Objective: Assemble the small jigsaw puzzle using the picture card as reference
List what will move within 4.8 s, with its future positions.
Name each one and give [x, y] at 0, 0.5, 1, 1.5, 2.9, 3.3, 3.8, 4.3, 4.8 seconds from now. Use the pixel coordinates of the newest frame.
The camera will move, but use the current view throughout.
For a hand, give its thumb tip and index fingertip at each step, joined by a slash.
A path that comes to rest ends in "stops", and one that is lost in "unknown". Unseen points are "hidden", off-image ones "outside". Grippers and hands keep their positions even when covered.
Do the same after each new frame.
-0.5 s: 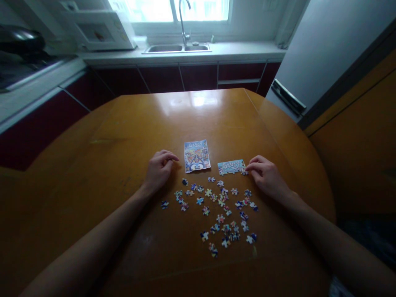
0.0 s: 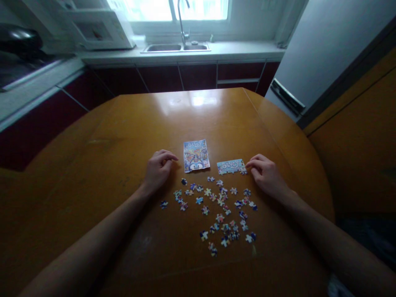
pale yellow jigsaw piece: [208, 191] [208, 191] [208, 191] [208, 191] [208, 191] [207, 191] [219, 181] [231, 184] hidden
right hand: [252, 167]/[246, 170] [249, 169]/[244, 174] [249, 169]/[243, 174] [252, 167]/[246, 169] [218, 192]/[219, 193] [205, 194]/[209, 194] [222, 181]/[219, 185] [233, 182]/[231, 188] [223, 201]/[221, 204]

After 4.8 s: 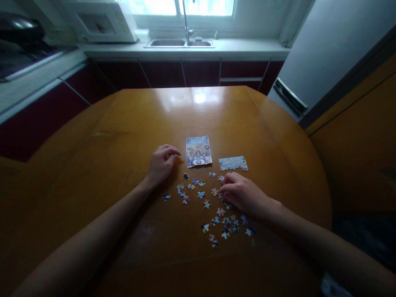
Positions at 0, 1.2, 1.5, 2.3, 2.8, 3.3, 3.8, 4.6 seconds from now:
cream patterned jigsaw piece: [222, 195] [239, 166] [238, 165] [239, 170] stops
right hand: [224, 196]/[222, 199] [243, 166]/[238, 168] [239, 167]/[235, 165] [241, 171]/[239, 171] [245, 170]/[242, 172] [250, 163]/[244, 167] [249, 166]/[242, 172] [252, 162]/[246, 167]

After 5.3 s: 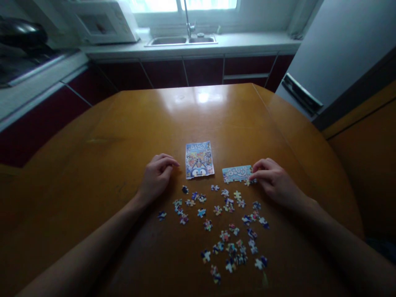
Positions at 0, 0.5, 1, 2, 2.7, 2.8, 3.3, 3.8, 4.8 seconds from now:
right hand: [257, 177]/[250, 183] [259, 174]/[253, 180] [259, 173]/[251, 179] [258, 179]/[250, 187] [258, 178]/[250, 187] [259, 178]/[250, 187] [257, 175]/[249, 183] [257, 178]/[248, 186] [257, 220]/[256, 222]

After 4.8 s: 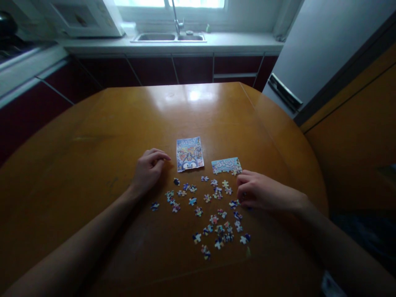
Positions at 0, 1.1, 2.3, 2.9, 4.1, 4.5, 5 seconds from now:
pinkish multicolored jigsaw piece: [240, 200] [238, 184] [232, 173] [229, 173] [230, 173] [230, 173] hidden
right hand: [242, 204]/[241, 206] [239, 189]/[242, 192] [237, 172]/[231, 174] [237, 173]/[229, 178] [240, 169]/[232, 175] [235, 174]/[230, 176] [230, 187]/[229, 188]

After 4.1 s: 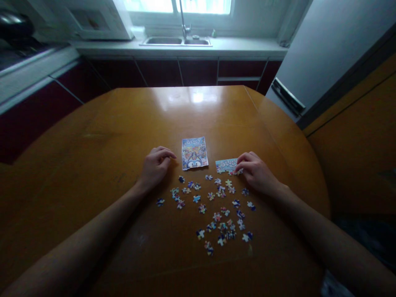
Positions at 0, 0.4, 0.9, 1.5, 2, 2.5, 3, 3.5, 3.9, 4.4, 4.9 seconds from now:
pale yellow jigsaw piece: [228, 182] [228, 182] [228, 182] [228, 183] [227, 176] stops
right hand: [243, 169]/[236, 175] [238, 173]/[233, 176] [233, 186]/[232, 187] [232, 185]/[232, 186] [232, 178]/[232, 179] [231, 174]/[230, 176] [230, 176]/[226, 178] [231, 176]/[228, 178] [233, 168]/[228, 170] [236, 169]/[228, 174] [233, 171]/[228, 177]

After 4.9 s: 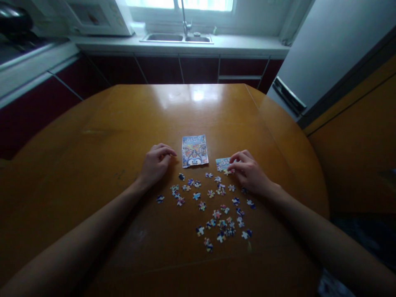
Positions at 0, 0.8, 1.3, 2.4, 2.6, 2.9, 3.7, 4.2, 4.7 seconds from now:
blue-green jigsaw piece: [175, 187] [175, 187] [175, 187] [175, 187] [175, 187] [175, 187] [175, 186] [219, 170] [221, 171]
left hand: [169, 155]/[175, 157] [189, 180]/[195, 180] [173, 155]/[170, 173] [161, 147]/[173, 159] [152, 141]/[161, 153] [170, 150]/[171, 159] [174, 189]/[175, 189] [219, 171]/[222, 171] [223, 170]/[221, 172]
right hand: [233, 169]/[228, 175] [235, 168]/[229, 172] [241, 162]/[235, 165] [242, 163]/[236, 165] [242, 163]/[237, 165] [244, 163]/[239, 164] [245, 162]/[239, 164] [249, 160]/[243, 163] [249, 159]/[244, 163]

